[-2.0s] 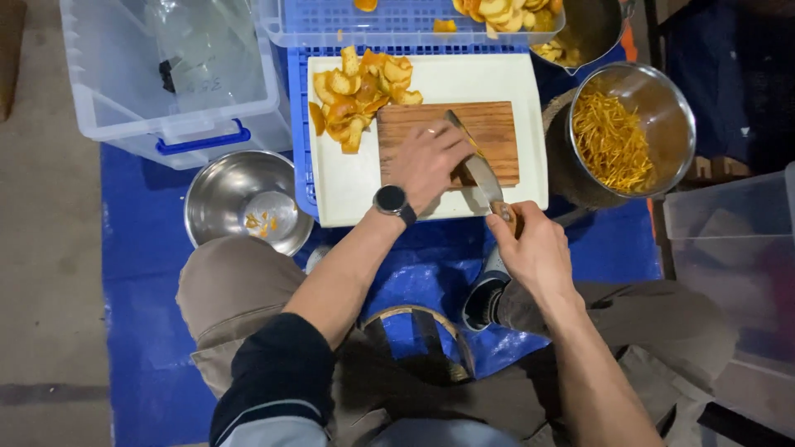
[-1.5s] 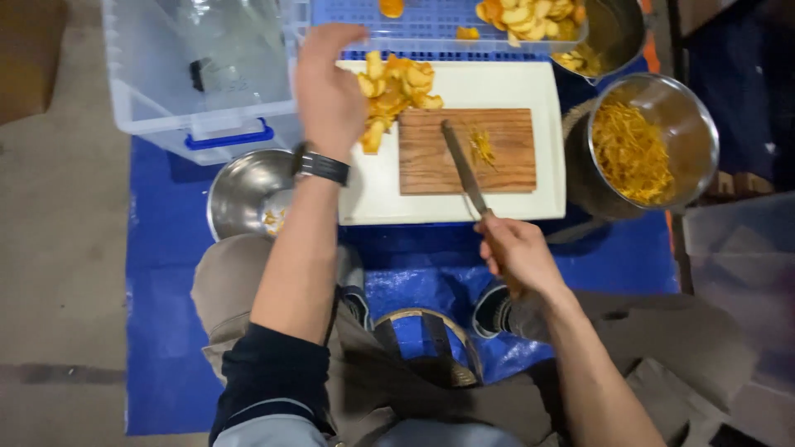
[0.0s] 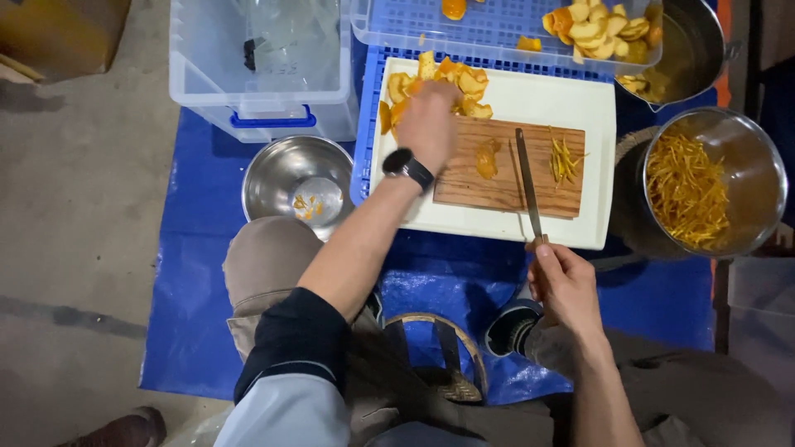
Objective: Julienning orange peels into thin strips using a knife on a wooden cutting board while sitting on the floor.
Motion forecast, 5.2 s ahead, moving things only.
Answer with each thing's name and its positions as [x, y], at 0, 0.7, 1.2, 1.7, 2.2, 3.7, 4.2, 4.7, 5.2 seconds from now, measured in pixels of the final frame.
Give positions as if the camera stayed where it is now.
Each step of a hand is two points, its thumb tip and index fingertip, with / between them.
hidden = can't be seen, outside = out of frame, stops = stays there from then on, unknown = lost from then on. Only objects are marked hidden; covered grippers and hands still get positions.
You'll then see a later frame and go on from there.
knife with wooden handle: [530, 199] [522, 201] [519, 204] [542, 204] [530, 206] [532, 204] [521, 206] [524, 216] [521, 214]
orange peel piece: [487, 158] [487, 158] [487, 158] [487, 158] [507, 175] [521, 178] [516, 178] [513, 175] [513, 171]
orange peel piece: hidden [459, 113] [485, 155] [492, 159] [500, 163] [513, 171] [508, 163] [504, 155] [503, 152]
left hand: [448, 125]/[458, 104] [456, 139]/[454, 103] [473, 168]/[473, 155] [474, 175]/[487, 167] [506, 181]/[488, 167] [516, 187]/[505, 186] [513, 183]/[506, 183] [505, 184]/[505, 182] [508, 178]/[506, 176]
right hand: [543, 245]/[526, 250] [535, 251]/[519, 255] [534, 249]/[519, 279] [554, 245]/[535, 276] [542, 254]/[525, 274] [543, 246]/[533, 286] [538, 253]/[522, 270] [542, 262]/[526, 272] [536, 259]/[521, 263]

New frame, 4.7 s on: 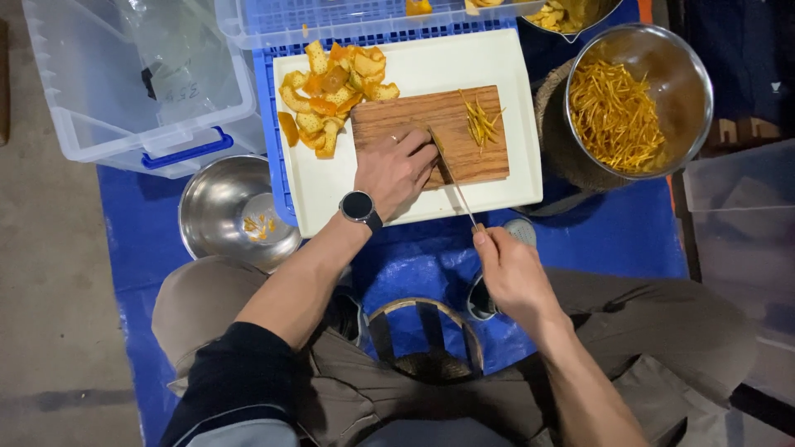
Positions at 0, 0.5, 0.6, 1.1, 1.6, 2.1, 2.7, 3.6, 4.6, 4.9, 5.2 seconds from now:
knife with wooden handle: [456, 186] [457, 184] [462, 176] [445, 158] [453, 171] [457, 174] [453, 164] [449, 157] [452, 170] [449, 162] [462, 165]
left hand: [433, 157]/[432, 156] [434, 151]/[434, 149] [435, 150]/[432, 152] [439, 145]/[433, 150] [442, 144]/[431, 149] [439, 146]/[433, 148] [439, 143]/[429, 150] [434, 140]/[433, 149] [435, 146]/[428, 150] stops
right hand: [480, 230]/[474, 241] [479, 227]/[471, 232] [485, 225]/[477, 234] [465, 207]/[466, 227] [476, 217]/[471, 241] [477, 220]/[475, 244] [473, 207]/[474, 243] [472, 202]/[474, 248] [476, 213]/[480, 250] [469, 208]/[471, 234] [486, 208]/[482, 248]

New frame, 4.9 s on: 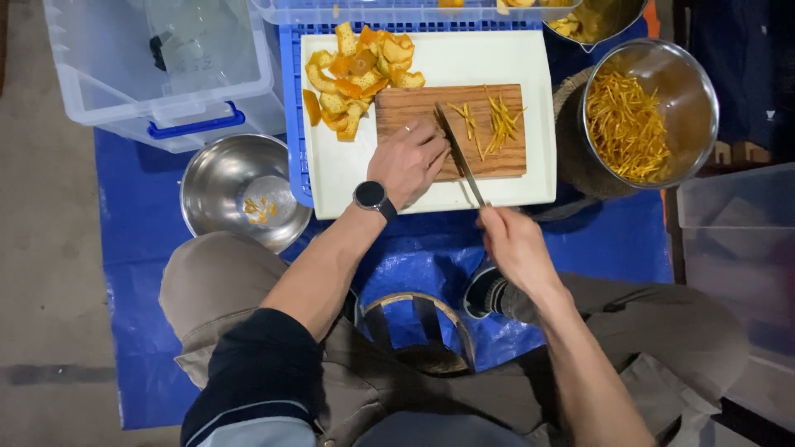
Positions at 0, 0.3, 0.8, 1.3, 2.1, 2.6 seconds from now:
knife with wooden handle: [465, 165] [478, 169] [467, 168] [484, 168] [468, 177] [467, 178]
left hand: [452, 149]/[441, 153] [450, 152]/[439, 156] [448, 150]/[439, 152] [446, 155]/[444, 151] [437, 145]/[439, 138] [433, 145]/[438, 137]
right hand: [481, 212]/[479, 238] [498, 214]/[490, 252] [487, 211]/[492, 250] [505, 210]/[498, 253] [494, 223]/[493, 260] [488, 224]/[489, 253]

